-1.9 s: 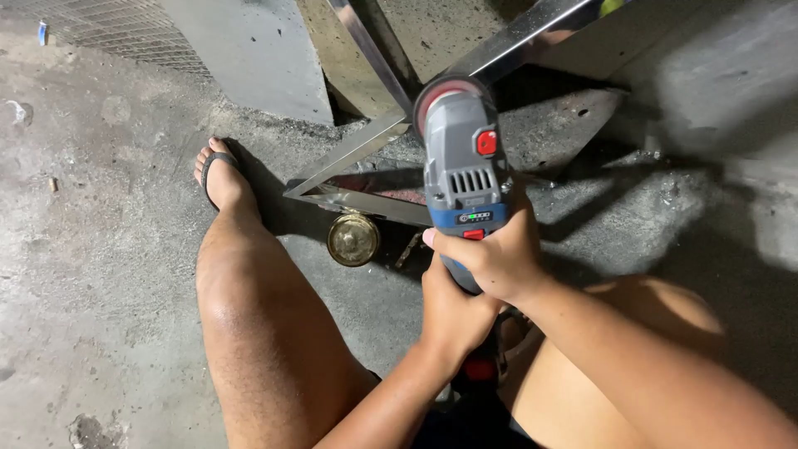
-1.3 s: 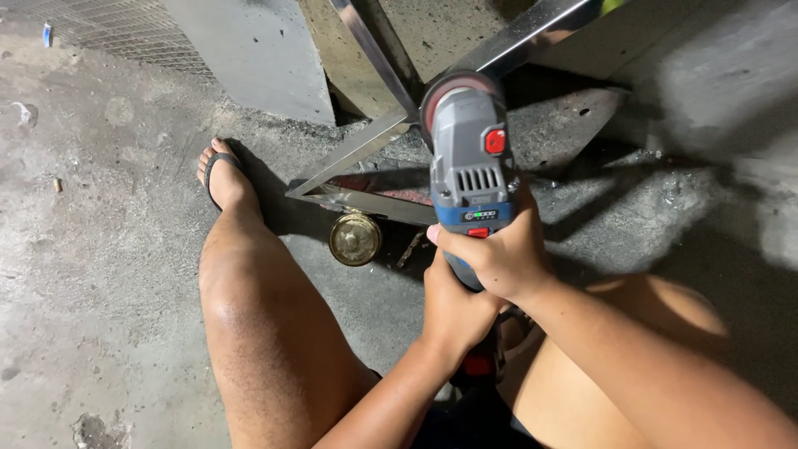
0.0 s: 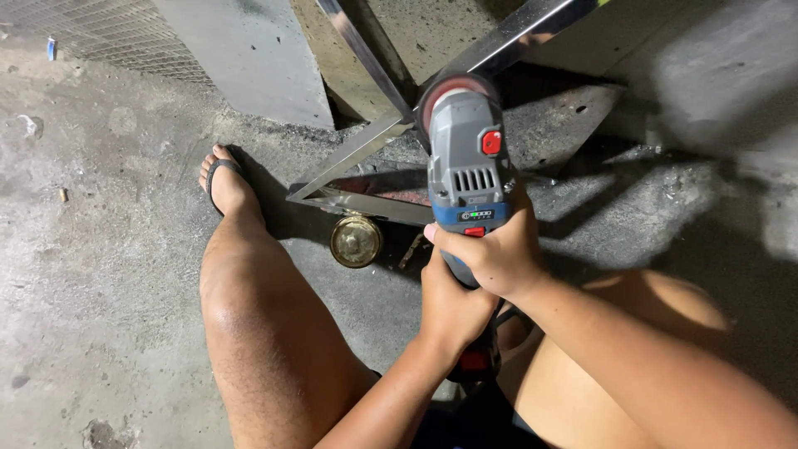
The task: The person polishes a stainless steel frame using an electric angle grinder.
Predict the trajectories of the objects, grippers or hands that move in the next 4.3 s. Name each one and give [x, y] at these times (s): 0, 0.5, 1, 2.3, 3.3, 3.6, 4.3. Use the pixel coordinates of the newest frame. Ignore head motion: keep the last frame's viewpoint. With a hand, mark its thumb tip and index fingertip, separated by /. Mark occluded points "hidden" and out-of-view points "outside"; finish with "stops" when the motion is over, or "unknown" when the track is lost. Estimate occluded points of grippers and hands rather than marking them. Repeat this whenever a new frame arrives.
gray and blue cordless angle grinder: [471, 212] [474, 211] [469, 214] [474, 208] [505, 195] [489, 202] [479, 208]
left hand: [498, 271]/[477, 246] [498, 271]/[476, 250] [497, 277]/[477, 252] [497, 270]/[479, 242] [521, 259]/[497, 231] [513, 270]/[494, 238] [502, 277]/[490, 233]
right hand: [429, 232]/[454, 180] [436, 229]/[454, 183] [423, 232]/[452, 181] [426, 225]/[459, 173] [459, 210]/[480, 171] [448, 221]/[465, 177] [446, 226]/[453, 194]

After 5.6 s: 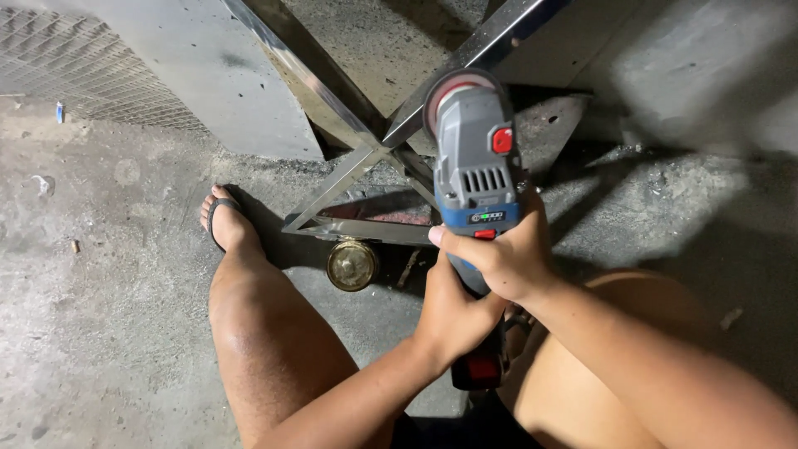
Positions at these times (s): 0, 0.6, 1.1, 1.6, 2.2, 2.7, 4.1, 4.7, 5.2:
gray and blue cordless angle grinder: [480, 213] [526, 185] [501, 201] [502, 200] [494, 189] [496, 193] [476, 202] [470, 206] [476, 198]
left hand: [514, 280]/[486, 256] [535, 261]/[502, 237] [525, 272]/[496, 254] [508, 268]/[483, 246] [493, 259]/[464, 237] [491, 262]/[464, 235] [477, 270]/[451, 246] [476, 275]/[451, 254] [476, 269]/[451, 244]
right hand: [443, 232]/[454, 201] [471, 192]/[494, 166] [449, 216]/[475, 178] [443, 210]/[477, 170] [424, 191]/[454, 158] [448, 199]/[465, 162] [412, 206]/[435, 183] [416, 216]/[439, 188] [414, 208]/[442, 182]

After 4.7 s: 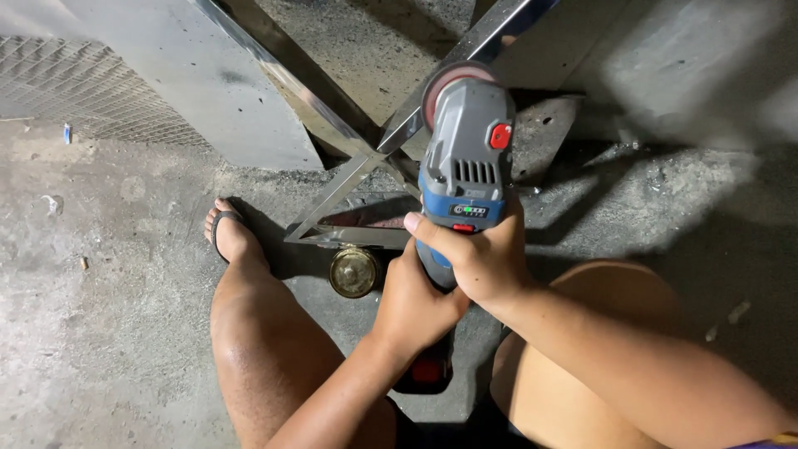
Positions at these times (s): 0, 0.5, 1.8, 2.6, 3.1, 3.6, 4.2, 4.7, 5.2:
gray and blue cordless angle grinder: [463, 208] [468, 200] [486, 195] [451, 219] [473, 202] [470, 208] [490, 185] [469, 208] [445, 238]
left hand: [471, 277]/[447, 256] [471, 271]/[447, 247] [484, 262]/[459, 240] [470, 285]/[450, 264] [482, 265]/[452, 242] [484, 268]/[461, 243] [494, 257]/[466, 233] [494, 280]/[469, 245] [491, 307]/[465, 269]
right hand: [409, 220]/[431, 192] [406, 212]/[434, 186] [426, 199]/[443, 178] [410, 233]/[424, 201] [420, 213]/[439, 185] [422, 221]/[440, 192] [430, 196]/[451, 167] [434, 225]/[443, 208] [414, 262]/[426, 216]

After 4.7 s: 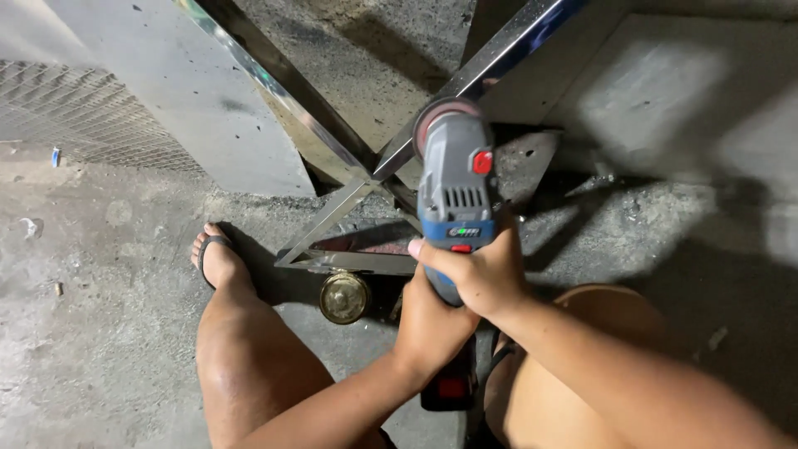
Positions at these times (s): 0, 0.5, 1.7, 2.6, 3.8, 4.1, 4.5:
gray and blue cordless angle grinder: [458, 231] [434, 260] [432, 245] [439, 232] [426, 245] [437, 233] [424, 245]
left hand: [481, 300]/[457, 267] [479, 327]/[453, 290] [479, 302]/[452, 269] [483, 277]/[452, 256] [480, 279]/[451, 260] [475, 275]/[449, 256] [478, 285]/[453, 265]
right hand: [425, 247]/[433, 231] [405, 283]/[416, 239] [405, 272]/[413, 221] [407, 253]/[424, 200] [401, 267]/[417, 217] [395, 252]/[421, 200] [395, 269]/[412, 215]

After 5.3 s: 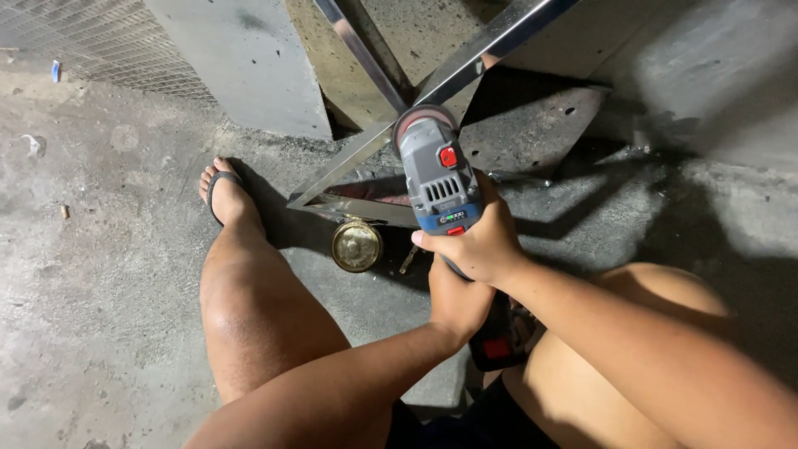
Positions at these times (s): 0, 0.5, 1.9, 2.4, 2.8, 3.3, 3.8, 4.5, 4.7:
gray and blue cordless angle grinder: [449, 213] [457, 212] [448, 219] [437, 216] [446, 213] [448, 210] [442, 211] [424, 210] [429, 221]
left hand: [513, 262]/[485, 239] [506, 260]/[478, 239] [500, 262]/[467, 244] [499, 262]/[465, 243] [498, 261]/[461, 244] [496, 260]/[459, 245] [497, 261]/[459, 246] [492, 266]/[451, 251] [493, 274]/[448, 256]
right hand: [417, 238]/[445, 183] [421, 232]/[450, 180] [415, 237]/[436, 189] [415, 236]/[426, 186] [416, 233]/[431, 188] [421, 230]/[438, 184] [420, 232]/[430, 186] [405, 244]/[411, 207] [405, 259]/[418, 221]

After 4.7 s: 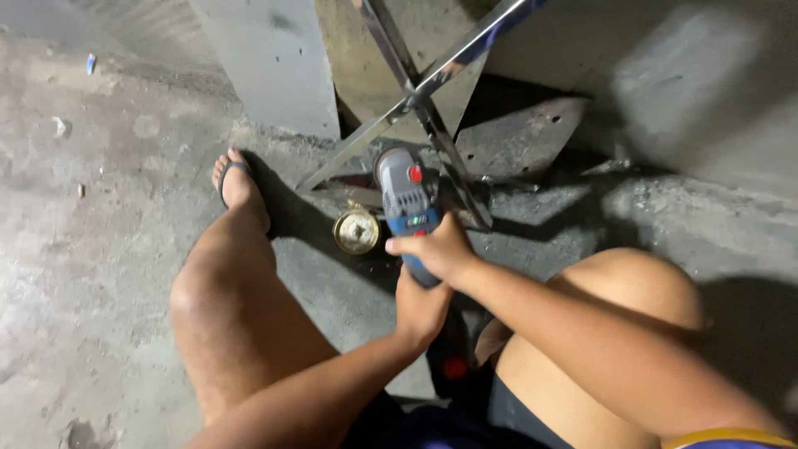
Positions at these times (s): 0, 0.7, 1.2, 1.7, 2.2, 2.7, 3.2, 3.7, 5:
gray and blue cordless angle grinder: [414, 221] [426, 303] [401, 302] [423, 316] [417, 316] [423, 323] [415, 316] [416, 314] [435, 269]
left hand: [467, 271]/[431, 255] [472, 368]/[446, 335] [454, 368]/[430, 338] [466, 379]/[444, 353] [464, 375]/[443, 352] [462, 379]/[447, 355] [452, 369]/[436, 346] [454, 366]/[438, 343] [459, 342]/[440, 297]
right hand: [389, 252]/[404, 220] [408, 337]/[415, 304] [504, 336]/[500, 332] [531, 328]/[545, 331] [540, 320]/[518, 294] [565, 296]/[565, 298] [547, 246]/[544, 251] [558, 202]/[520, 222] [439, 274]/[427, 258]

